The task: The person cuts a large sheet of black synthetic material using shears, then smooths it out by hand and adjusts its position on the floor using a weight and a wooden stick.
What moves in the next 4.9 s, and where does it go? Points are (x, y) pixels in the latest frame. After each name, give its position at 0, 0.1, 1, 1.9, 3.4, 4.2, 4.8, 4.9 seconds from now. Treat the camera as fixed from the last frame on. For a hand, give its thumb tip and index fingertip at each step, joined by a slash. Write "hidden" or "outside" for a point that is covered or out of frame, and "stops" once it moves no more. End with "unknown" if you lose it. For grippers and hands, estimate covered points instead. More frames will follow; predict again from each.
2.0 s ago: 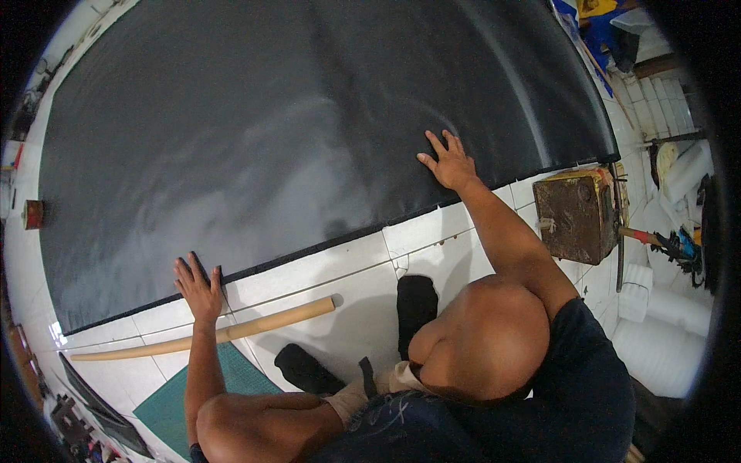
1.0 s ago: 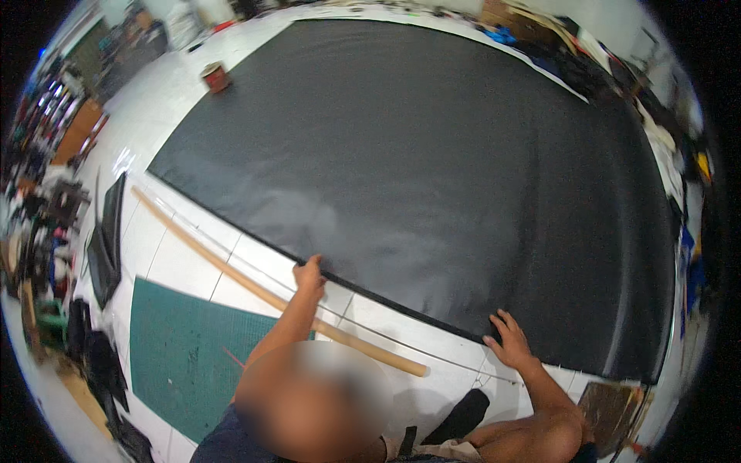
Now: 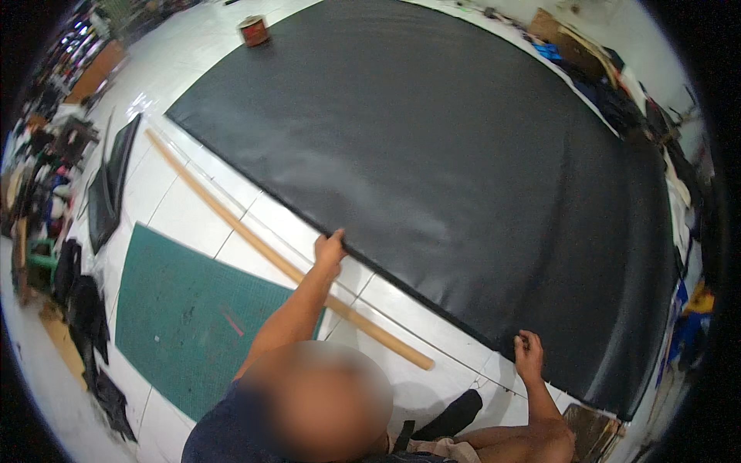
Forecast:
large black synthetic sheet: (457, 168) (459, 163) (550, 231) (526, 269) (531, 259) (548, 230) stops
black-handled shears: hidden hidden (492, 438) (478, 403) (466, 373) (496, 327) (509, 296) (515, 287)
left hand: (337, 230)/(337, 232) (335, 232)/(334, 233) (399, 272)/(414, 254) (481, 342)/(483, 338) (474, 347)/(484, 341) (454, 358)/(475, 340) stops
right hand: (517, 339)/(520, 332) (512, 338)/(515, 331) (482, 423)/(487, 430) (454, 439)/(451, 440) (454, 377)/(451, 389) (488, 333)/(479, 347) (499, 304)/(487, 320) (506, 292)/(494, 310)

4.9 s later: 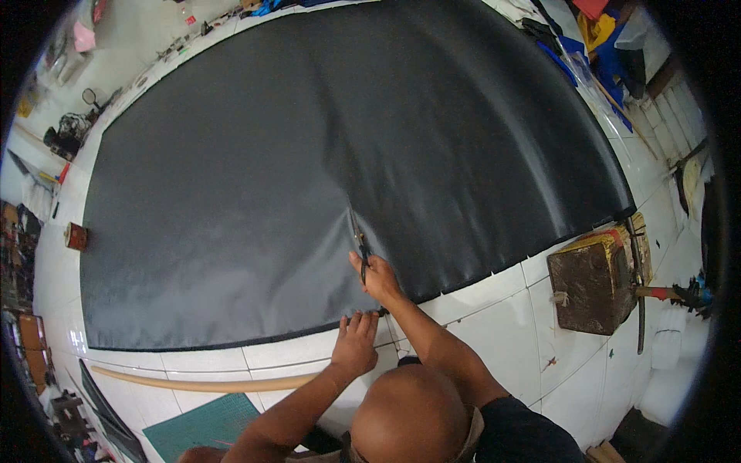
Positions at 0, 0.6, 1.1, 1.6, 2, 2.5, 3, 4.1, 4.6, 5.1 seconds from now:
large black synthetic sheet: (336, 168) (339, 166) (332, 155) (331, 166) (334, 173) (342, 153) (334, 135) (322, 121) (321, 99) (329, 110)
black-handled shears: (360, 241) (346, 194) (344, 184) (328, 133) (324, 111) (322, 111) (324, 118) (310, 69) (313, 63) (312, 62)
left hand: (371, 348)/(373, 314) (377, 351)/(374, 315) (390, 344)/(387, 310) (388, 345)/(389, 313) (389, 346)/(389, 316) (331, 158)/(305, 137) (338, 171)/(311, 149) (343, 184)/(315, 165) (311, 129)/(298, 127) (296, 73)/(282, 68)
right hand: (352, 256)/(363, 276) (337, 200)/(348, 228) (335, 194)/(348, 215) (318, 140)/(329, 159) (312, 113)/(321, 131) (315, 117)/(321, 138) (317, 127)/(327, 143) (303, 72)/(312, 87) (305, 67)/(314, 79) (303, 67)/(314, 79)

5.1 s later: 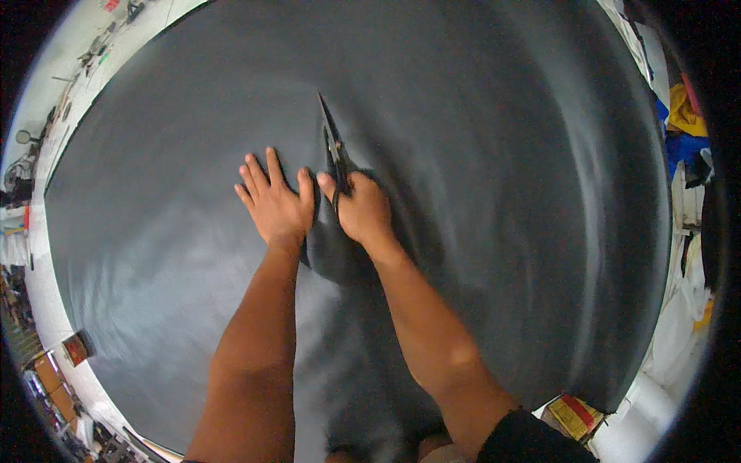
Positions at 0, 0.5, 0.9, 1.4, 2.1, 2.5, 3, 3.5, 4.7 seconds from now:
large black synthetic sheet: (359, 208) (340, 186) (340, 181) (337, 169) (395, 215) stops
black-handled shears: (336, 150) (305, 72) (299, 44) outside (470, 258) (486, 321) (480, 320) (498, 420) (496, 447)
left hand: (303, 173)/(268, 151) (304, 186)/(271, 162) (307, 192)/(273, 169) (314, 202)/(279, 177) (315, 193)/(281, 168) (310, 183)/(276, 161) (279, 282)/(229, 249) (269, 456)/(269, 454) outside
right hand: (322, 180)/(343, 193) (298, 103)/(318, 129) (291, 71)/(311, 95) (272, 1)/(285, 21) (445, 271)/(465, 259) (463, 343)/(493, 336) (449, 330)/(480, 322) (480, 423)/(490, 417) (478, 431)/(483, 421)

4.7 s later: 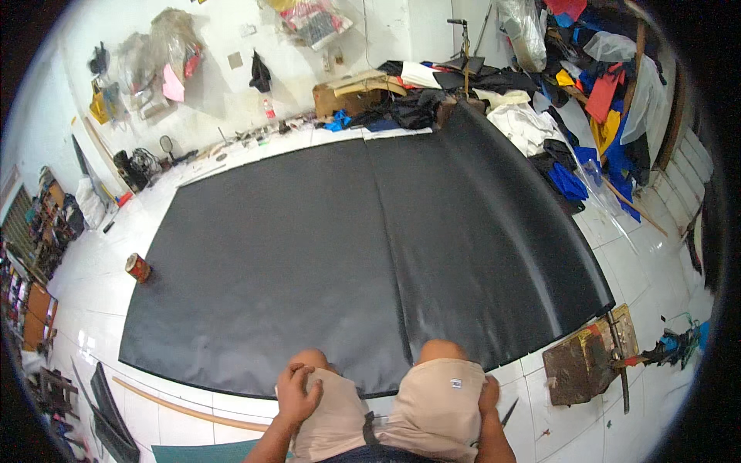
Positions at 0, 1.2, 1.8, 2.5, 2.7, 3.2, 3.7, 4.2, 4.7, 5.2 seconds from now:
large black synthetic sheet: (463, 243) (471, 128) (471, 104) (431, 100) (390, 110) (343, 103) (251, 154) (155, 178) (144, 171) (120, 184)
left hand: (319, 384)/(311, 372) (402, 301)/(390, 301) (522, 152)/(493, 152) (210, 388)/(214, 407) outside (74, 365)/(81, 373) (70, 358)/(75, 365) (44, 293)/(46, 297) (72, 258)/(74, 263) (92, 191)/(94, 192)
right hand: (478, 382)/(483, 378) (546, 188)/(544, 207) (545, 169)/(537, 184) (477, 151)/(484, 162) (452, 156)/(463, 164) (369, 177)/(385, 175) (217, 213)/(228, 209) (122, 220)/(127, 223) (101, 238)/(105, 241) (83, 241)/(86, 244)

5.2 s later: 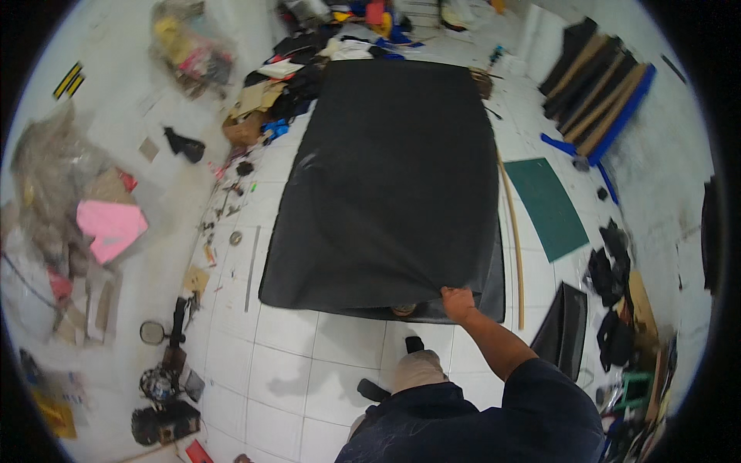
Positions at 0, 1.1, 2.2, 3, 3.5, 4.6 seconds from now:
large black synthetic sheet: (388, 185) (398, 241) (384, 227) (398, 264) (409, 251) (431, 261)
round red can weight: (404, 309) (404, 309) (401, 302) (396, 334) stops
left hand: (240, 451)/(241, 450) (319, 316)/(318, 313) (341, 285)/(345, 291) (339, 294)/(340, 298) (323, 289)/(323, 292) (326, 305)/(326, 310)
right hand: (445, 298)/(445, 294) (466, 301)/(470, 292) (402, 305)/(407, 294) (394, 337)/(400, 331) (437, 300)/(442, 304) (494, 320)/(493, 330)

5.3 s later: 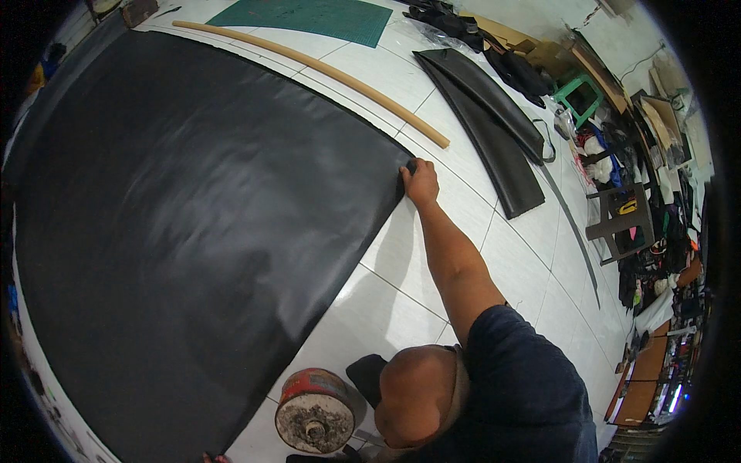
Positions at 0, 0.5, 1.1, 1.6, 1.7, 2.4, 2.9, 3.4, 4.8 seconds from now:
large black synthetic sheet: (197, 220) (199, 213) (200, 221) (206, 294) (201, 300) (148, 373) (140, 374) (122, 357) (113, 308)
round red can weight: (315, 412) (315, 412) (315, 412) (315, 412) (315, 412) (315, 412) (315, 412) (315, 412) (260, 388)
left hand: (201, 453)/(211, 455) (202, 454)/(212, 459) (205, 457)/(210, 454) (205, 456)/(213, 459) (207, 455)/(215, 459) (204, 460)/(210, 462) (205, 457)/(211, 461) (206, 448)/(195, 455) (234, 438)/(204, 428)
right hand: (402, 170)/(417, 162) (400, 170)/(410, 159) (403, 172)/(413, 161) (357, 207)/(357, 188) (320, 286)/(308, 270) (317, 324)/(298, 318) (322, 317)/(301, 314) (321, 322)/(303, 316) (263, 399)/(268, 378)

